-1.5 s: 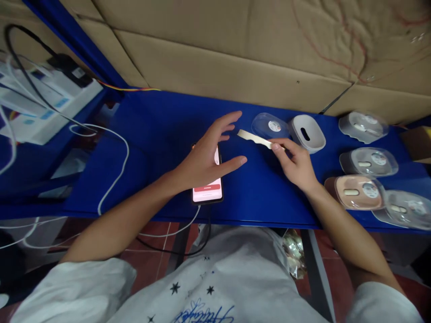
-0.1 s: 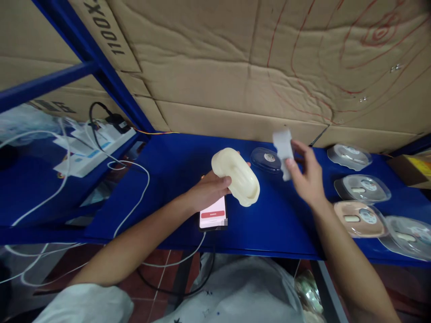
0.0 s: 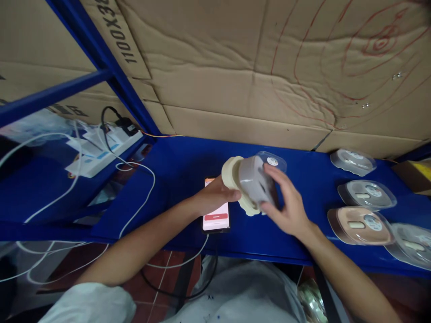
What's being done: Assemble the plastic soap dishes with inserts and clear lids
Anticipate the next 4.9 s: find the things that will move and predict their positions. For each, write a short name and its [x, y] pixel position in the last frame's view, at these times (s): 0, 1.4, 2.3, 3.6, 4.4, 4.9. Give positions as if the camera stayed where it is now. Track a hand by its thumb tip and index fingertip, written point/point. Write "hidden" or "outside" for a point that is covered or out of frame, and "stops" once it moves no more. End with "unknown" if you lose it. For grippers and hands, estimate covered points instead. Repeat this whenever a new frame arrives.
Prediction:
cream soap dish base: [236, 181] [238, 191] [238, 180] [233, 186] [229, 184] [228, 180]
grey slotted soap dish insert: [257, 182] [249, 193] [238, 181] [243, 186] [239, 184] [238, 181]
clear lid with sticker: [272, 162] [272, 162] [267, 162] [257, 191] [255, 187] [253, 185]
left hand: [239, 195]/[252, 167] [253, 217]/[251, 172] [231, 169]/[248, 172] [254, 220]/[255, 186] unknown
right hand: [262, 200]/[268, 167] [240, 218]/[250, 181] [262, 179]/[267, 159] [247, 219]/[259, 175] [249, 224]/[263, 172] [240, 221]/[259, 172]

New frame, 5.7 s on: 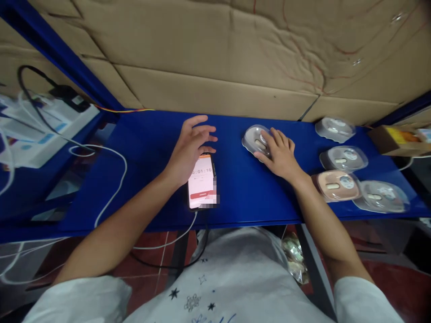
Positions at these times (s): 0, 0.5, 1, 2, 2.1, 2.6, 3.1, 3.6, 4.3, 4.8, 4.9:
grey slotted soap dish insert: [257, 141] [289, 127] stops
clear lid with sticker: [260, 138] [292, 122] stops
pink slotted soap dish insert: [335, 187] [335, 187] [335, 187] [257, 168] [257, 169] [253, 169] [247, 167] [262, 153] [254, 158] [239, 143] [239, 143]
clear lid with sticker: [341, 183] [341, 183] [341, 183] [264, 161] [265, 153] [261, 144] [243, 124] stops
cream soap dish base: hidden hidden hidden [257, 170] [256, 169] [252, 170] [250, 170] [248, 170] [257, 189] [252, 174] [252, 174]
left hand: [213, 129]/[208, 117] [218, 135]/[220, 133] [234, 156]/[234, 157] [250, 195]/[256, 144] [249, 192]/[253, 141] [243, 187]/[251, 161] [248, 185]/[251, 153] [242, 186]/[249, 151] [243, 207]/[252, 197] [241, 188]/[246, 180] [242, 189]/[247, 181]
right hand: [256, 156]/[263, 132] [305, 142]/[303, 127] unknown

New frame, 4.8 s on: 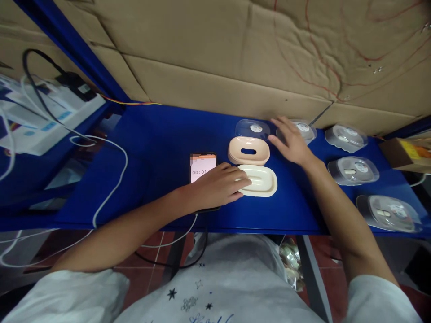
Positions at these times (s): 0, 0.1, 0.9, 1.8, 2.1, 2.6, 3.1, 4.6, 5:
cream soap dish base: hidden hidden [283, 152] [283, 152] [283, 152] [283, 152] [283, 152] [286, 184] [293, 186]
grey slotted soap dish insert: [301, 134] [293, 133] [285, 149] [285, 149] [285, 149] [281, 146] [279, 141] [286, 151] [286, 151]
clear lid with sticker: [302, 129] [298, 128] [299, 139] [299, 129] [290, 127] [292, 131] stops
cream soap dish base: [257, 180] [257, 180] [257, 180] [257, 180] [257, 180] [257, 180] [257, 180] [252, 190] [253, 181]
left hand: [241, 193]/[247, 186] [243, 195]/[249, 187] [253, 190]/[259, 151] [249, 181]/[260, 166] [249, 186]/[259, 175] [249, 186]/[259, 176] [247, 180]/[257, 169] [240, 206]/[250, 183] [242, 191]/[246, 177]
right hand: [269, 140]/[270, 122] [279, 141]/[283, 122] [289, 158]/[298, 119] [291, 138]/[298, 119] [284, 133]/[288, 122] [276, 160]/[276, 148] [289, 151]/[285, 141] [276, 181]/[271, 169] [293, 182]/[285, 182]

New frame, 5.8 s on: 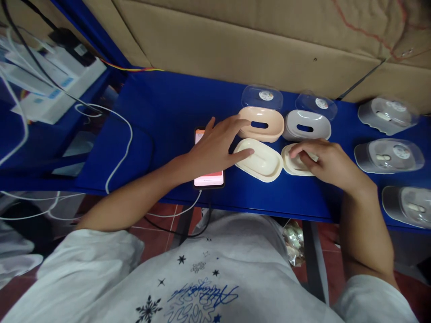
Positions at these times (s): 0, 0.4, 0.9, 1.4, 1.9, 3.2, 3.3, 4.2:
cream soap dish base: [301, 160] [319, 157] stops
pink slotted soap dish insert: [261, 124] [261, 124] [261, 124] [256, 118] [252, 146] [249, 151] [249, 151] [260, 129]
cream soap dish base: [259, 160] [260, 160] [256, 153] [253, 151] [251, 163] [250, 152] [250, 152] [266, 135]
left hand: [249, 153]/[253, 127] [247, 168]/[245, 166] [248, 166]/[244, 162] [248, 140]/[253, 122] [247, 176]/[263, 135] [248, 169]/[259, 137] [248, 169]/[258, 137] [258, 149]/[254, 96]
right hand: [299, 154]/[290, 158] [295, 148]/[289, 133] [289, 146]/[277, 129] [268, 128]/[260, 125] [268, 157]/[255, 156] [261, 167]/[249, 157] [261, 167]/[248, 158] [260, 162]/[267, 118]

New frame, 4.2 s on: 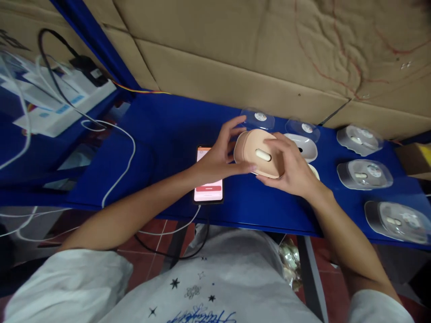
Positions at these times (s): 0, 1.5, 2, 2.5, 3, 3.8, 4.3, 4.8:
cream soap dish base: [312, 173] [312, 173] [312, 173] [312, 173] [312, 173] [312, 173] [312, 173] [296, 176]
pink slotted soap dish insert: [259, 153] [245, 142] [247, 147] [245, 145] [247, 147] [244, 132] [226, 118] [228, 119]
clear lid with sticker: [258, 119] [254, 139] [256, 143] [253, 145] [257, 147] [249, 125] [228, 111] [230, 112]
cream soap dish base: [263, 155] [246, 145] [249, 148] [248, 149] [249, 149] [245, 136] [227, 120] [228, 120]
left hand: [256, 168]/[252, 123] [233, 120]/[250, 129] [241, 125]/[253, 129] [245, 136]/[254, 128] [254, 158]/[254, 129] [226, 111]/[239, 119] [209, 110]/[210, 103] [224, 119]/[233, 120]
right hand: [257, 179]/[263, 141] [257, 161]/[260, 124] [256, 171]/[263, 129] [254, 172]/[262, 132] [255, 173]/[271, 131] [252, 155]/[251, 115] [229, 133]/[226, 105] [287, 185]/[279, 166]

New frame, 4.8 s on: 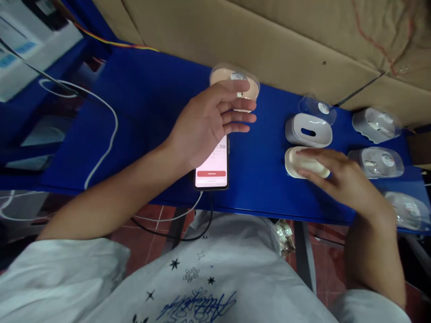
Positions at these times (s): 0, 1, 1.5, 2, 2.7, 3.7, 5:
cream soap dish base: [304, 163] [271, 118] [274, 137] [264, 138] [275, 122] [269, 142] [275, 149]
grey slotted soap dish insert: [309, 131] [305, 127] [290, 119] [272, 132] [260, 119] [260, 136] [261, 143]
clear lid with sticker: [318, 109] [318, 109] [318, 109] [318, 109] [318, 109] [295, 130] [269, 141]
left hand: [236, 85]/[248, 89] [268, 119]/[266, 116] [262, 100]/[272, 113] [268, 133]/[271, 132] [256, 114]/[261, 103] [252, 102]/[262, 114] [266, 127]/[269, 134]
right hand: [298, 173]/[292, 152] [296, 143]/[298, 122] [283, 151]/[282, 128] [264, 165]/[264, 146] [297, 132]/[305, 103] [284, 148]/[295, 116] [259, 173]/[280, 122]

